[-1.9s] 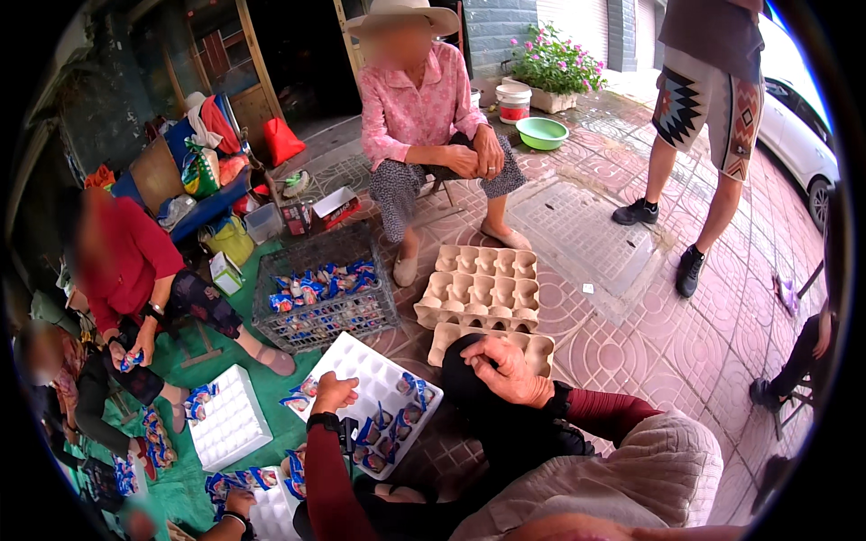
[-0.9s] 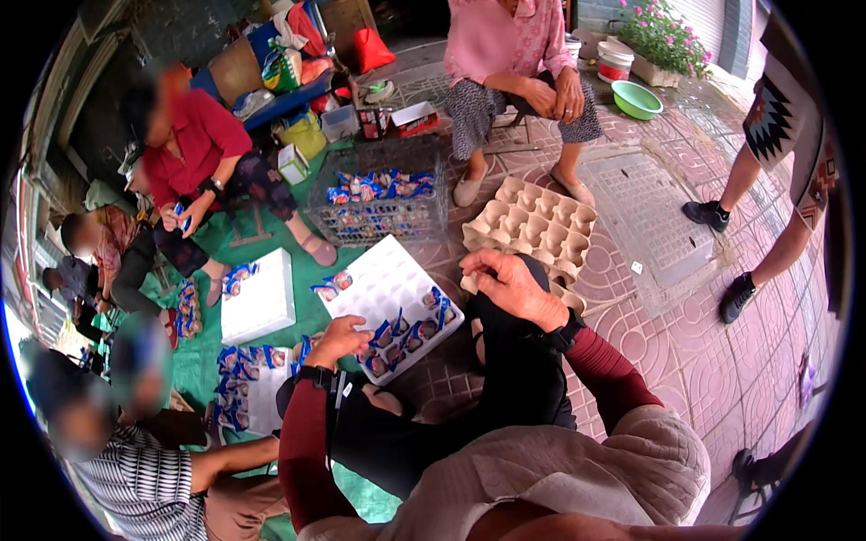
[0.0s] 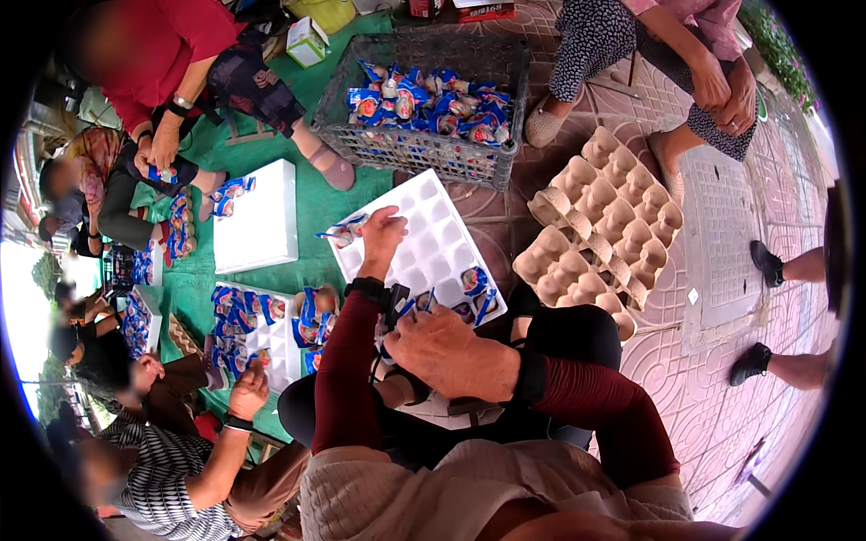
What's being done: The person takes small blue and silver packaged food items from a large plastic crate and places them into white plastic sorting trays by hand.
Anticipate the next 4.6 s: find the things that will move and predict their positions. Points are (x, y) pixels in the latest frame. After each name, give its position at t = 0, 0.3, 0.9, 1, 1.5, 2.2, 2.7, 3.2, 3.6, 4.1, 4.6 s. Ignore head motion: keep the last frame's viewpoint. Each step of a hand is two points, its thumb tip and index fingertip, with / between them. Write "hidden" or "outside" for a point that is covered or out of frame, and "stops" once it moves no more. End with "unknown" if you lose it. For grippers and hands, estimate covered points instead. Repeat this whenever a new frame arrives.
blue and silver food packet: hidden hidden hidden hidden (459, 115) (389, 139) (338, 258) (345, 247) (348, 252) (345, 242) (350, 254)
left hand: (402, 220)/(397, 211) (393, 140)/(388, 129) (455, 109)/(450, 103) (454, 122)/(446, 114) (448, 117)/(444, 118) (370, 131)/(381, 125) (345, 254)/(335, 252) (355, 251)/(345, 249) (357, 257)/(342, 255) (349, 251)/(339, 248) (467, 128)/(462, 117)
right hand: (423, 359)/(409, 346) (393, 349)/(389, 336) (382, 309)/(376, 299) (379, 304)/(375, 295) (389, 278)/(377, 262) (414, 346)/(408, 331) (439, 389)/(427, 382) (433, 373)/(419, 361) (421, 356)/(409, 345) (389, 282)/(374, 255) (407, 307)/(402, 296)

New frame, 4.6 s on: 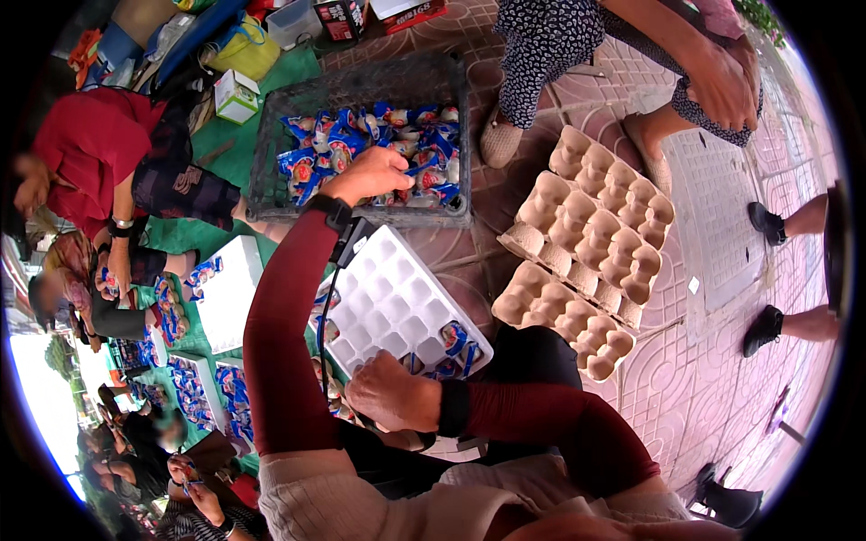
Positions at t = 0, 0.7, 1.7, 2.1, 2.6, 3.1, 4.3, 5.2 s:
blue and silver food packet: hidden (356, 126) (454, 135) (452, 142) (461, 143) (444, 141) hidden hidden
left hand: (408, 182)/(402, 166) (325, 137)/(346, 129) (456, 118)/(446, 124) (428, 122)/(431, 128) (415, 255)/(407, 244) (418, 279)/(412, 273) (317, 158)/(315, 153) (335, 136)/(326, 130)
right hand: (382, 403)/(376, 393) (390, 208)/(395, 179) (461, 151)/(448, 136) (465, 140)/(457, 134) (476, 134)/(465, 143) (458, 132)/(448, 134) (345, 310)/(338, 300) (350, 299)/(342, 288)

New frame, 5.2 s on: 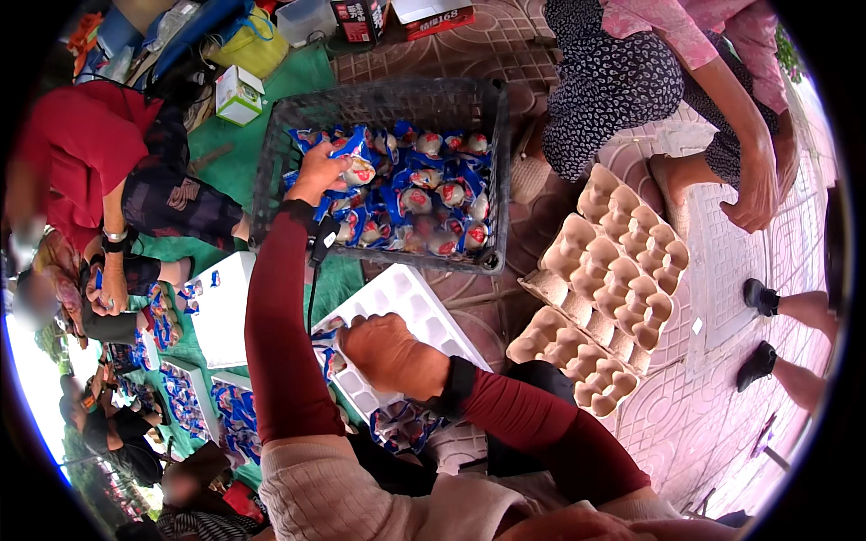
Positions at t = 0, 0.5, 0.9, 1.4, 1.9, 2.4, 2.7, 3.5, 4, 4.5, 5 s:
blue and silver food packet: (353, 162) (346, 234) (355, 265) (388, 250) (408, 231) (456, 188) (454, 199) hidden hidden hidden hidden
blue and silver food packet: hidden hidden hidden hidden hidden hidden hidden (407, 197) (458, 149) (419, 57) (426, 37)
left hand: (346, 160)/(335, 151) (342, 239)/(334, 218) (360, 269)/(356, 259) (384, 286)/(383, 256) (387, 260)/(387, 231) (396, 241)/(385, 224) (396, 238)/(386, 223) (393, 209)/(381, 189) (436, 165)/(437, 154) (434, 91)/(420, 66) (448, 66)/(432, 46)
right hand: (370, 355)/(360, 342) (375, 248)/(389, 205) (380, 287)/(384, 259) (420, 276)/(423, 272) (428, 254)/(431, 255) (470, 209)/(472, 214) (463, 213)/(464, 214) (388, 416)/(382, 405) (387, 423)/(375, 416) (383, 418)/(372, 403) (376, 417)/(357, 397)

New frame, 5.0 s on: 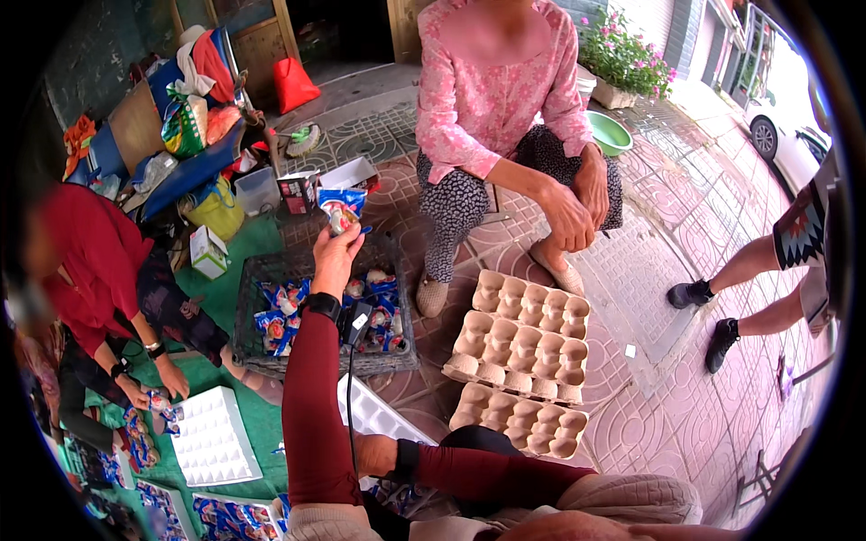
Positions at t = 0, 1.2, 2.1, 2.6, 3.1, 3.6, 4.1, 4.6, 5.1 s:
blue and silver food packet: (341, 211) (274, 322) hidden hidden hidden hidden hidden hidden hidden
blue and silver food packet: hidden hidden hidden hidden (279, 316) (296, 430) (309, 438) (300, 507) (324, 477)
left hand: (354, 227)/(345, 216) (309, 340)/(303, 333) (301, 323)/(298, 315) (317, 347)/(308, 338) (259, 320)/(269, 313) (262, 432)/(273, 412) (291, 428)/(303, 422) (315, 484)/(310, 485) (330, 475)/(317, 472)
right hand: (343, 471)/(327, 459) (335, 493)/(330, 494) (326, 468)/(322, 464) (320, 467)/(311, 462) (333, 437)/(317, 425) (309, 422)/(303, 398) (344, 396)/(341, 399) (394, 486)/(393, 478) (391, 525)/(382, 522)

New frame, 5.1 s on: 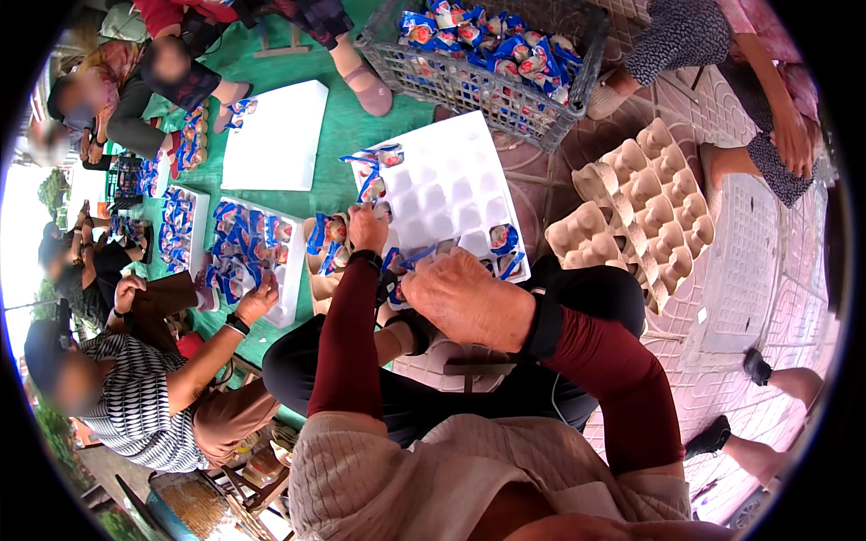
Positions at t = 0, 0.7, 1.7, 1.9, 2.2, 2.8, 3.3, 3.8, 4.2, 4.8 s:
blue and silver food packet: hidden hidden (420, 24) (425, 34) (430, 9) (467, 67) (410, 132) (386, 177) stops
left hand: (386, 214)/(374, 204) (382, 177)/(371, 171) (420, 58)/(414, 51) (410, 33)/(408, 30) (391, 13)/(387, 5) (393, 55)/(402, 53) (400, 116)/(401, 113) (401, 182)/(383, 174) (405, 180)/(391, 170) (404, 185)/(390, 176)
right hand: (439, 301)/(431, 292) (419, 278)/(416, 265) (426, 214)/(426, 203) (430, 210)/(422, 196) (443, 202)/(428, 175) (482, 84)/(478, 72) (452, 147)/(440, 109) (479, 147)/(477, 119) (470, 164)/(468, 145) (481, 130)/(477, 92)

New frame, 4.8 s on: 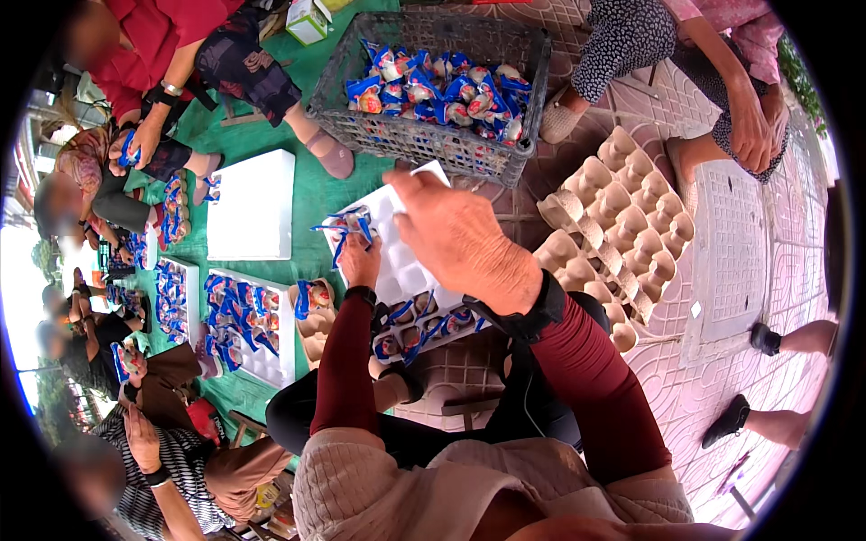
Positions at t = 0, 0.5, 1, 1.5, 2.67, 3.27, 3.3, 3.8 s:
blue and silver food packet: hidden hidden hidden hidden (382, 142) (367, 246) (368, 251) (375, 261)
left hand: (375, 243)/(361, 237) (349, 190)/(341, 184) (389, 74)/(388, 70) (387, 117)/(386, 103) (329, 131)/(356, 117) (368, 249)/(360, 240) (370, 262)/(360, 250) (381, 269)/(373, 253)
right hand: (416, 207)/(406, 170) (386, 273)/(367, 242) (381, 254)/(369, 237) (391, 231)/(383, 215) (401, 139)/(420, 103) (442, 185)/(440, 149) (440, 190)/(436, 154) (418, 213)/(412, 188)

